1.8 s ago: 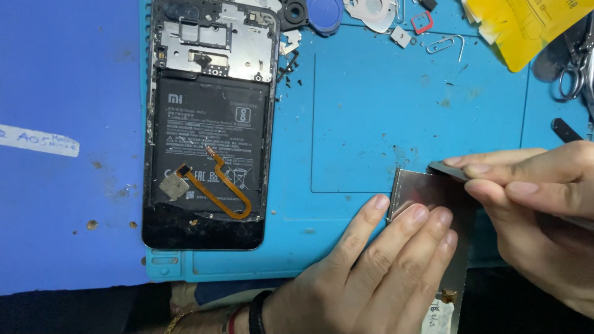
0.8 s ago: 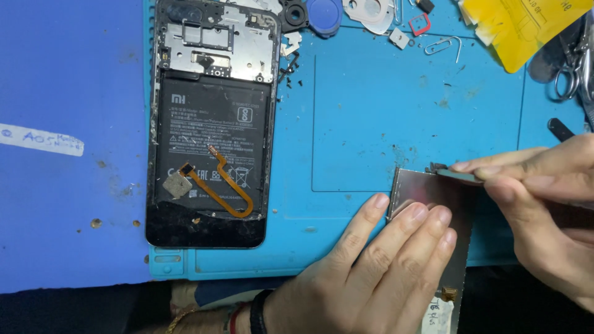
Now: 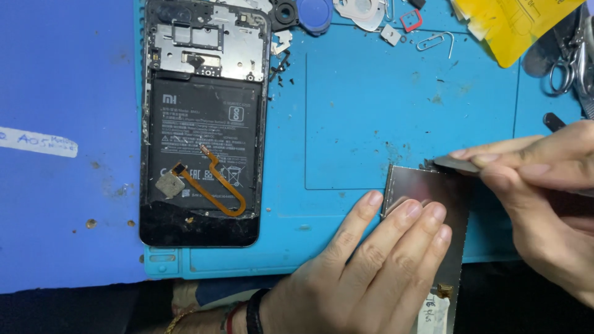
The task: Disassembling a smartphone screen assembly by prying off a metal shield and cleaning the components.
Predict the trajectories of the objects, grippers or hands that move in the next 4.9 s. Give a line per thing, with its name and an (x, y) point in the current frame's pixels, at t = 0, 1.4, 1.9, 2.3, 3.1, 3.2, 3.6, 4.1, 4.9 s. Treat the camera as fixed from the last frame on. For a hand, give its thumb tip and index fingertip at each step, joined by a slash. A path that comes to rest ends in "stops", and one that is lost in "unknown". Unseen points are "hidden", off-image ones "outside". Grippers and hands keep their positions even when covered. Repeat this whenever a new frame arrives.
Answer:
left hand: (436, 272)/(450, 231) (438, 268)/(449, 233) (439, 270)/(450, 234) (438, 273)/(450, 236) (435, 282)/(451, 238) (432, 284)/(450, 237) (434, 277)/(449, 236) (433, 287)/(449, 237) (431, 286)/(448, 236)
right hand: (487, 156)/(473, 174) (490, 148)/(477, 178) (496, 149)/(483, 176) (489, 151)/(493, 174) (480, 144)/(493, 172) (483, 148)/(485, 173) (487, 152)/(476, 175) (483, 154)/(468, 175) (476, 154)/(460, 172)

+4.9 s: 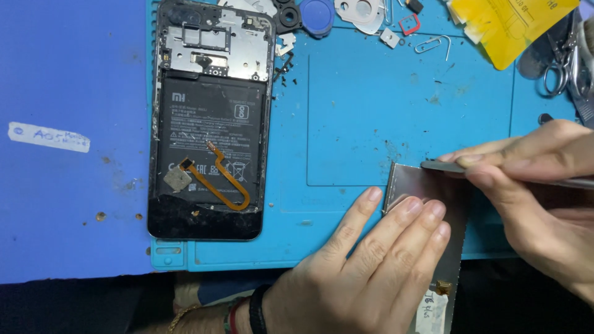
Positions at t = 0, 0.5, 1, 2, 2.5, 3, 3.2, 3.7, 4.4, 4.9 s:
silver-backed phone display panel: (425, 239) (425, 238) (423, 238) (419, 237) (421, 239) (421, 239) (423, 238) (436, 256) (377, 285) (453, 287)
metal scalpel-style scraper: (507, 174) (505, 173) (504, 172) (499, 180) (500, 185) (501, 181) (502, 179) (564, 156) outside outside
left hand: (432, 277)/(447, 231) (433, 271)/(448, 228) (433, 274)/(447, 229) (428, 269)/(443, 228) (430, 270)/(444, 229) (428, 274)/(445, 230) (432, 273)/(446, 229) (464, 329)/(480, 310) outside/(405, 324) outside/(463, 323)
right hand: (473, 153)/(458, 171) (475, 155)/(467, 172) (474, 158)/(466, 173) (472, 161)/(464, 182) (472, 165)/(463, 184) (467, 155)/(463, 176) (469, 156)/(459, 173) (516, 125)/(554, 141) (552, 289)/(510, 262) outside

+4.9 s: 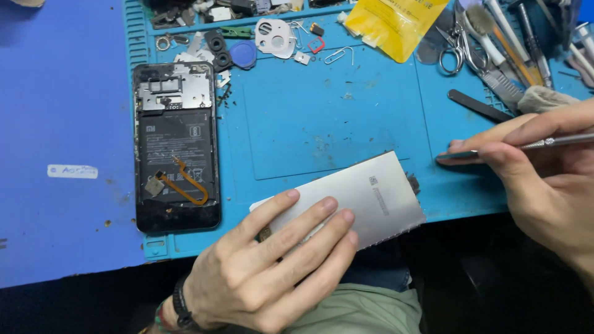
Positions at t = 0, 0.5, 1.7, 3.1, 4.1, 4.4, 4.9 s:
silver-backed phone display panel: (338, 213) (341, 190) (334, 186) (343, 205) (335, 198) stops
metal scalpel-style scraper: (534, 145) (529, 158) (542, 184) (470, 160) (454, 153) (447, 152) (436, 150)
left hand: (336, 257)/(352, 241) (335, 240)/(350, 220) (360, 210)/(356, 196) (411, 203)/(406, 175) (401, 190)/(393, 173) (396, 195)/(393, 171) (392, 190)/(386, 174)
right hand: (486, 137)/(507, 133) (490, 149)/(460, 165) (529, 195)/(496, 177) (486, 156)/(484, 154) (439, 147)/(438, 156) (442, 143)/(441, 149) (441, 150)/(443, 146)

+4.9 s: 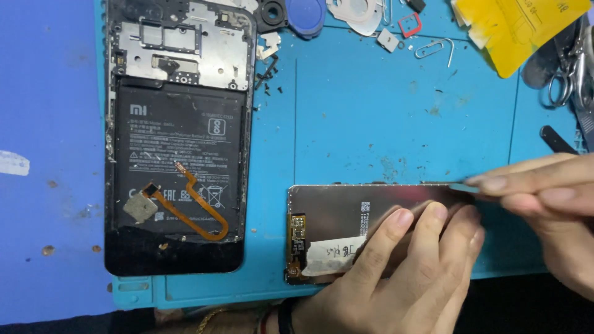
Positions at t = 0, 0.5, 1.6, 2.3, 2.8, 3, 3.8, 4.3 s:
metal scalpel-style scraper: (524, 197) (522, 195) (509, 195) (516, 194) (512, 197) (514, 196) (537, 196) (523, 202)
left hand: (485, 255)/(473, 227) (487, 254)/(477, 219) (481, 257)/(464, 225) (477, 265)/(473, 222) (479, 260)/(466, 225) (482, 253)/(469, 226) (481, 259)/(479, 231) (483, 272)/(483, 232)
right hand: (528, 196)/(543, 197) (501, 184)/(482, 199) (463, 179)/(450, 186) (495, 183)/(490, 196) (463, 178)/(451, 185) (483, 181)/(474, 191) (510, 183)/(491, 186) (484, 186)/(468, 196)

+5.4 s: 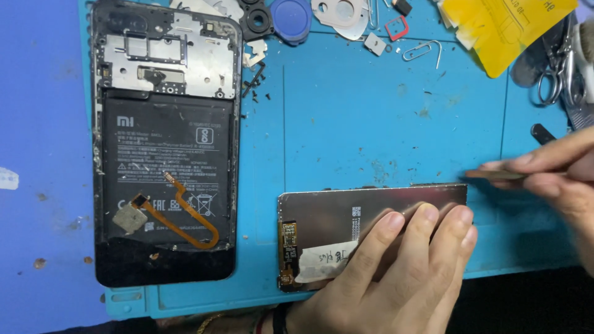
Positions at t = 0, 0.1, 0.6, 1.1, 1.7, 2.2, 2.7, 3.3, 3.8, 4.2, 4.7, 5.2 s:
metal scalpel-style scraper: (534, 176) (531, 177) (535, 182) (523, 179) (511, 175) (532, 186) (524, 181) (517, 181) (521, 181) (526, 177) (524, 178) (532, 178)
right hand: (532, 168)/(519, 159) (525, 165)/(505, 167) (537, 172)/(516, 166) (502, 172)/(485, 172) (488, 166)/(482, 169) (527, 175)/(504, 176) (507, 172)/(503, 171) (494, 174)/(488, 181) (499, 173)/(486, 176) (505, 171)/(487, 174) (495, 166)/(484, 174) (511, 168)/(491, 172)

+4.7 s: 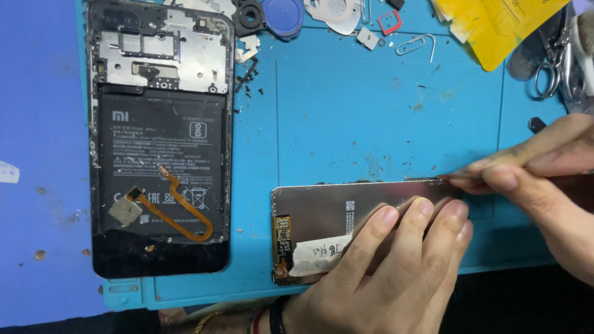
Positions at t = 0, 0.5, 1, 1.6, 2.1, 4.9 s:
metal scalpel-style scraper: (520, 173) (529, 174) (539, 177) (531, 181) (535, 188) outside
right hand: (490, 162)/(480, 170) (507, 164)/(488, 168) (513, 164)/(505, 168) (506, 169)/(493, 173) (514, 178)/(500, 183) (456, 171)/(508, 196)

